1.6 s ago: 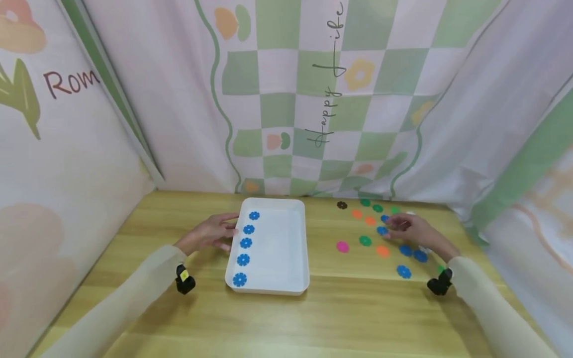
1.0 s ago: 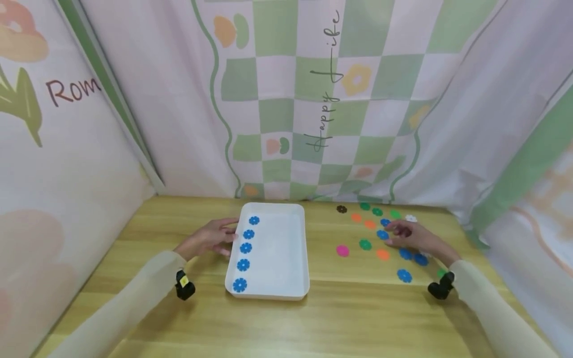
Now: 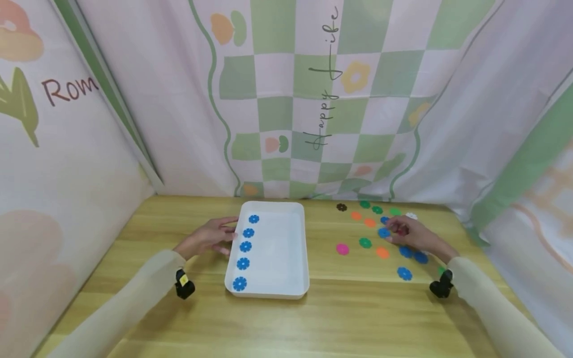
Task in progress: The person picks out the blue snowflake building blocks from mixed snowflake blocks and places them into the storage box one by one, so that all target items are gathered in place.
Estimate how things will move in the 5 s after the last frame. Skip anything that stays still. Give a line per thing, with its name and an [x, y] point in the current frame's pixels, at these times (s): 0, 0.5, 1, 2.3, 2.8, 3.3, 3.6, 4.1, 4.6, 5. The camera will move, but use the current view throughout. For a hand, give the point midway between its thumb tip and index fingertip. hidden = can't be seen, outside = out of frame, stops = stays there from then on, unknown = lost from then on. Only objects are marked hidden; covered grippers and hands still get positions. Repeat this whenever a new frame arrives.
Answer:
blue snowflake block: [384, 233] [385, 233] [379, 223] [307, 204] [274, 215] [266, 221] stops
right hand: [398, 234] [399, 233] [395, 221] [322, 203] [289, 211] [283, 216] [288, 213] [301, 202] [330, 203] [363, 202]

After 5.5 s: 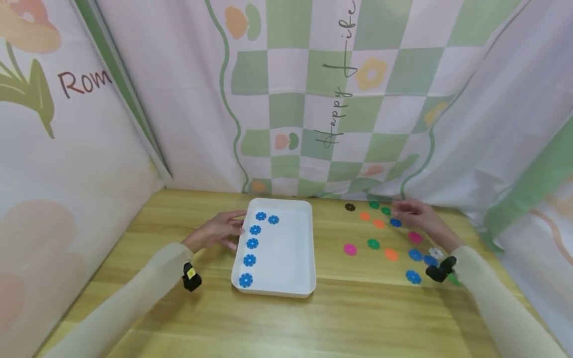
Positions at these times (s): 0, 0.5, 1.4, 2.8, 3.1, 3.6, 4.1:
blue snowflake block: [396, 223] [395, 222] [396, 222] [346, 218] [334, 209] [299, 202] [275, 220]
right hand: [406, 209] [405, 221] [407, 223] [363, 214] [350, 206] [315, 201] [291, 218]

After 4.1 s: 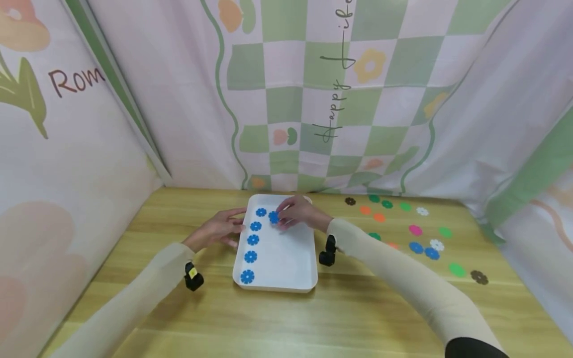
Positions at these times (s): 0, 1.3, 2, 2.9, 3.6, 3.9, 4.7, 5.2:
right hand: [291, 215] [292, 219] [311, 201] [384, 207] [420, 257] [423, 263] stops

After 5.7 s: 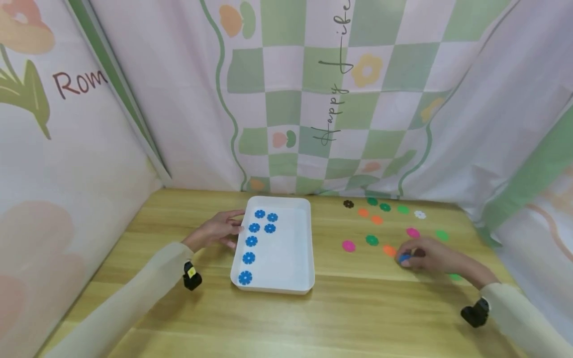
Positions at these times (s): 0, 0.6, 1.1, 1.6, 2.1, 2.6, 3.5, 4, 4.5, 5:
blue snowflake block: [404, 258] [366, 241] [330, 224] [297, 214] [275, 236] [268, 240] stops
right hand: [411, 262] [376, 239] [343, 222] [312, 214] [293, 233] [285, 238] [304, 214] [334, 212] [370, 216] [407, 231]

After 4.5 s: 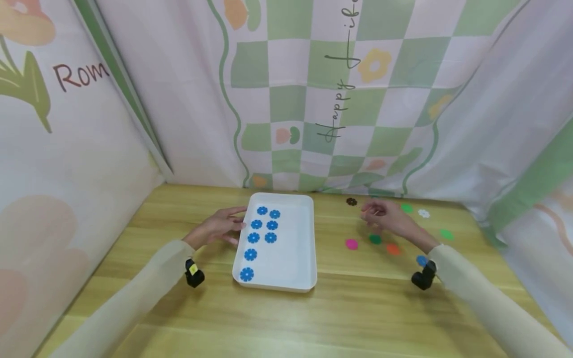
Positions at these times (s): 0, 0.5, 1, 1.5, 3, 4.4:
blue snowflake block: [423, 261] [423, 261] [423, 261] [423, 259] [404, 234] [301, 235]
right hand: [374, 215] [411, 230] [426, 249] [430, 253] [413, 234] [317, 233]

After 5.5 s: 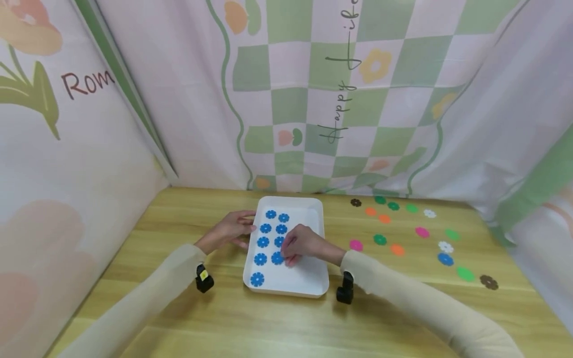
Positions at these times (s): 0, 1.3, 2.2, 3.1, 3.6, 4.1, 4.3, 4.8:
right hand: [294, 253] [329, 227] [398, 226] [447, 238] [458, 251] [458, 254] stops

